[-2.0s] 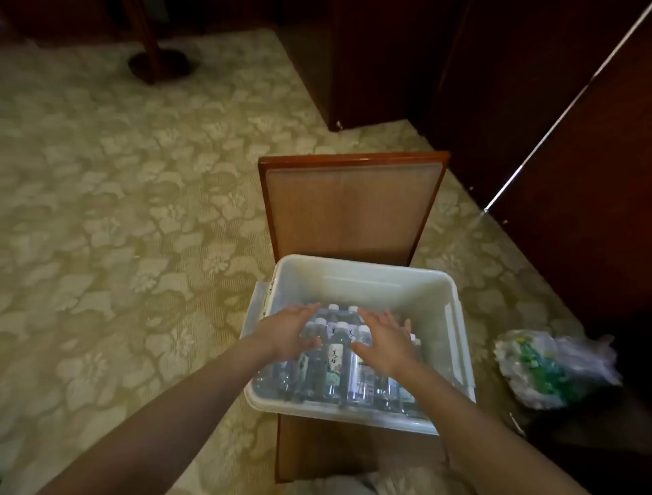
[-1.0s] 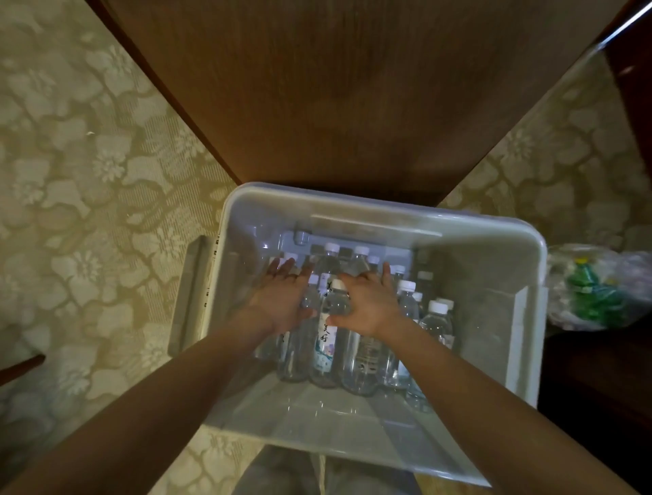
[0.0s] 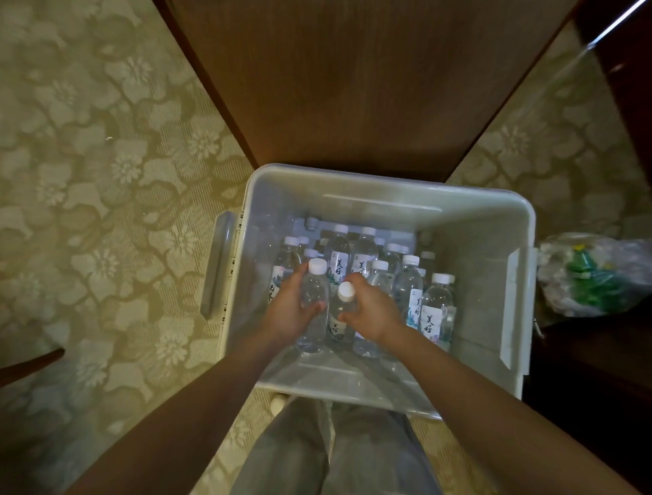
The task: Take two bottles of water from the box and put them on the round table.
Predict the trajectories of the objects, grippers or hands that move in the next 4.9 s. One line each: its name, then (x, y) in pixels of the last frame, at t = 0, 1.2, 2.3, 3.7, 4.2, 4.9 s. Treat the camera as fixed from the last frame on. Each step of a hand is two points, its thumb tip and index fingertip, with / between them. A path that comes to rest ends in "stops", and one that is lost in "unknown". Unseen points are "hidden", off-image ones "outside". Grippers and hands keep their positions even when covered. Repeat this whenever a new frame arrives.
clear water bottle with white cap: (313, 306) outside outside outside outside outside
clear water bottle with white cap: (342, 315) outside outside outside outside outside
left hand: (331, 307)/(315, 262) outside outside outside outside outside
right hand: (341, 313)/(344, 283) outside outside outside outside outside

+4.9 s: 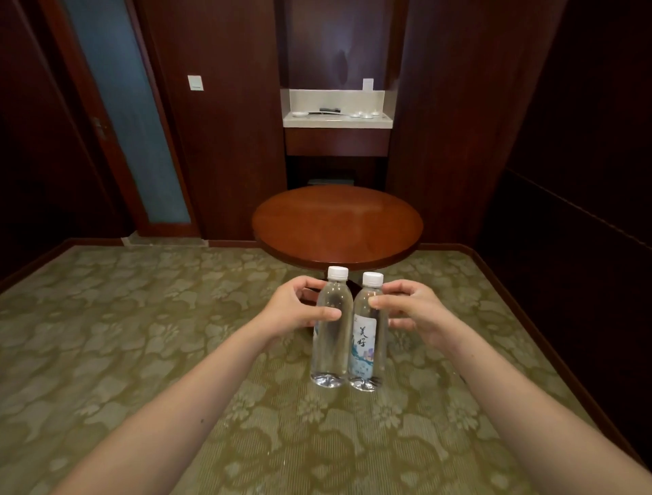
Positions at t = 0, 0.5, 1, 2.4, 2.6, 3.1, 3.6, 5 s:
clear water bottle with white cap: (332, 330) (341, 218) (326, 189) (314, 193) stops
clear water bottle with white cap: (368, 333) (361, 220) (341, 190) (324, 189) stops
left hand: (339, 315)/(329, 289) (344, 211)/(336, 200) (330, 185)/(322, 177) (318, 193)/(314, 184) (314, 188)/(314, 181) (314, 185)/(312, 181) (316, 185)/(312, 181) (316, 192)/(306, 184)
right hand: (368, 305)/(375, 292) (359, 205)/(361, 201) (341, 181)/(343, 177) (325, 189)/(327, 182) (324, 184)/(326, 182) (326, 184)/(326, 183) (323, 185)/(322, 184) (327, 194)/(332, 183)

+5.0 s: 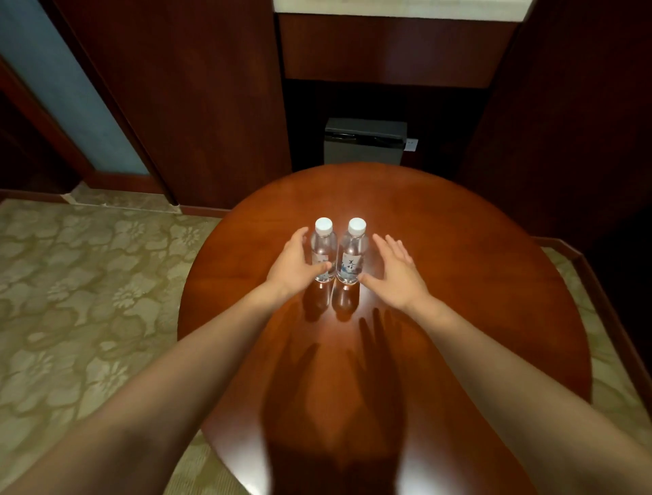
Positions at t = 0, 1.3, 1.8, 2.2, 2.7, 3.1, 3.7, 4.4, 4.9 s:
left hand: (331, 266)/(305, 228) outside unknown

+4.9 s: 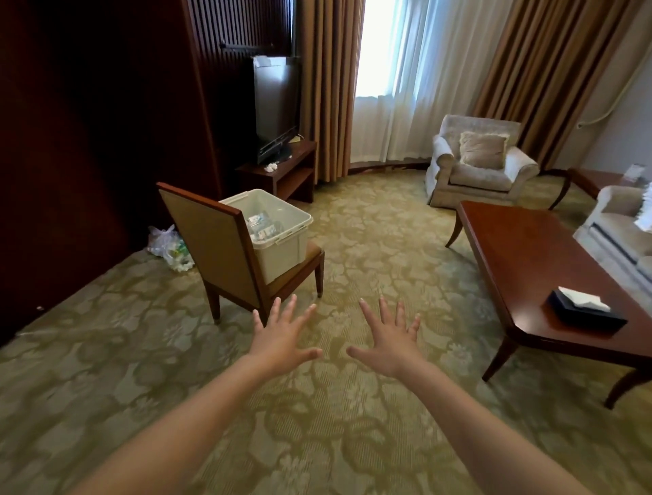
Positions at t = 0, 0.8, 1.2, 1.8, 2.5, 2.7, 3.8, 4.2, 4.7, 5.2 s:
clear water bottle with white cap: hidden hidden hidden hidden hidden (266, 231) (266, 231) (266, 231) (267, 231) (272, 203)
clear water bottle with white cap: hidden hidden hidden hidden hidden hidden (255, 222) (255, 222) (257, 220) (261, 194)
left hand: (325, 349)/(312, 299) (328, 222)/(318, 202) (317, 205)/(305, 190) (311, 191)/(294, 182) (281, 190)/(262, 190) (276, 195)/(256, 199) (259, 222)/(252, 235) (257, 226)/(256, 239) (264, 224)/(260, 237) (268, 199)/(264, 208)
right hand: (347, 345)/(362, 294) (339, 218)/(344, 195) (327, 197)/(326, 180) (316, 180)/(306, 166) (283, 182)/(267, 174) (273, 187)/(255, 182) (251, 223)/(234, 232) (255, 228)/(242, 238) (259, 222)/(244, 229) (264, 197)/(250, 201)

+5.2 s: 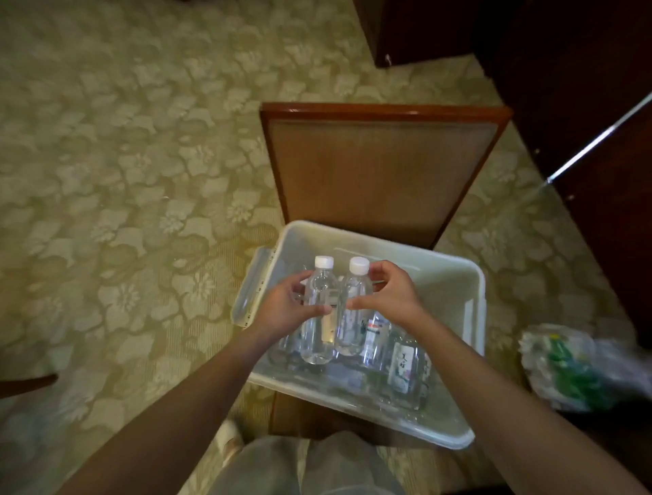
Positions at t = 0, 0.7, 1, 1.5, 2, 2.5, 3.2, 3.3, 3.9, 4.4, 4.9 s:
clear water bottle with white cap: (319, 311) outside outside outside outside outside outside outside outside outside outside
clear water bottle with white cap: (354, 308) outside outside outside outside outside outside outside outside outside outside
left hand: (332, 309)/(316, 270) outside outside outside outside outside outside outside outside outside outside
right hand: (346, 308)/(363, 276) (32, 285)/(49, 243) outside outside outside outside outside outside outside outside outside

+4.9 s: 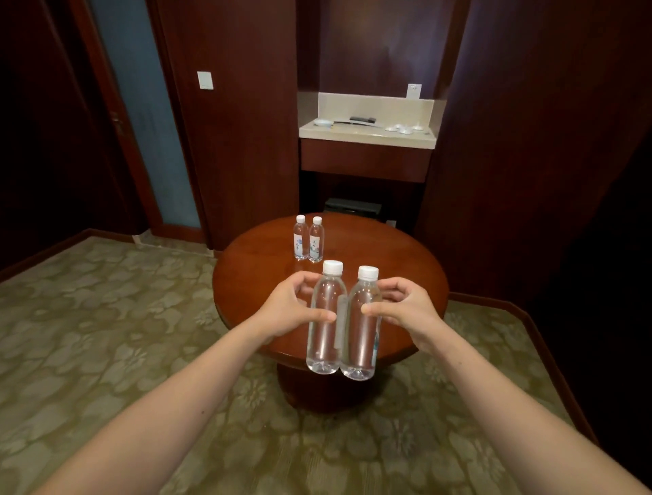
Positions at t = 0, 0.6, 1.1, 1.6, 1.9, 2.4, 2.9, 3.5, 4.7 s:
clear water bottle with white cap: (327, 319) (344, 240) (353, 228) (349, 241) (348, 241) (345, 238) (342, 239) (337, 233) (331, 234)
clear water bottle with white cap: (362, 326) (365, 245) (369, 231) (365, 237) (364, 240) (364, 240) (366, 243) (355, 234) (346, 235)
left hand: (334, 322)/(323, 282) (349, 240)/(344, 219) (358, 232)/(351, 214) (350, 248)/(345, 230) (355, 246)/(345, 232) (350, 230)/(348, 225) (342, 231)/(347, 226) (343, 225)/(332, 220) (334, 225)/(335, 222)
right hand: (362, 314)/(372, 291) (367, 239)/(374, 228) (368, 230)/(376, 221) (362, 242)/(371, 230) (361, 245)/(368, 231) (367, 233)/(365, 227) (367, 236)/(368, 230) (355, 229)/(358, 223) (347, 229)/(349, 223)

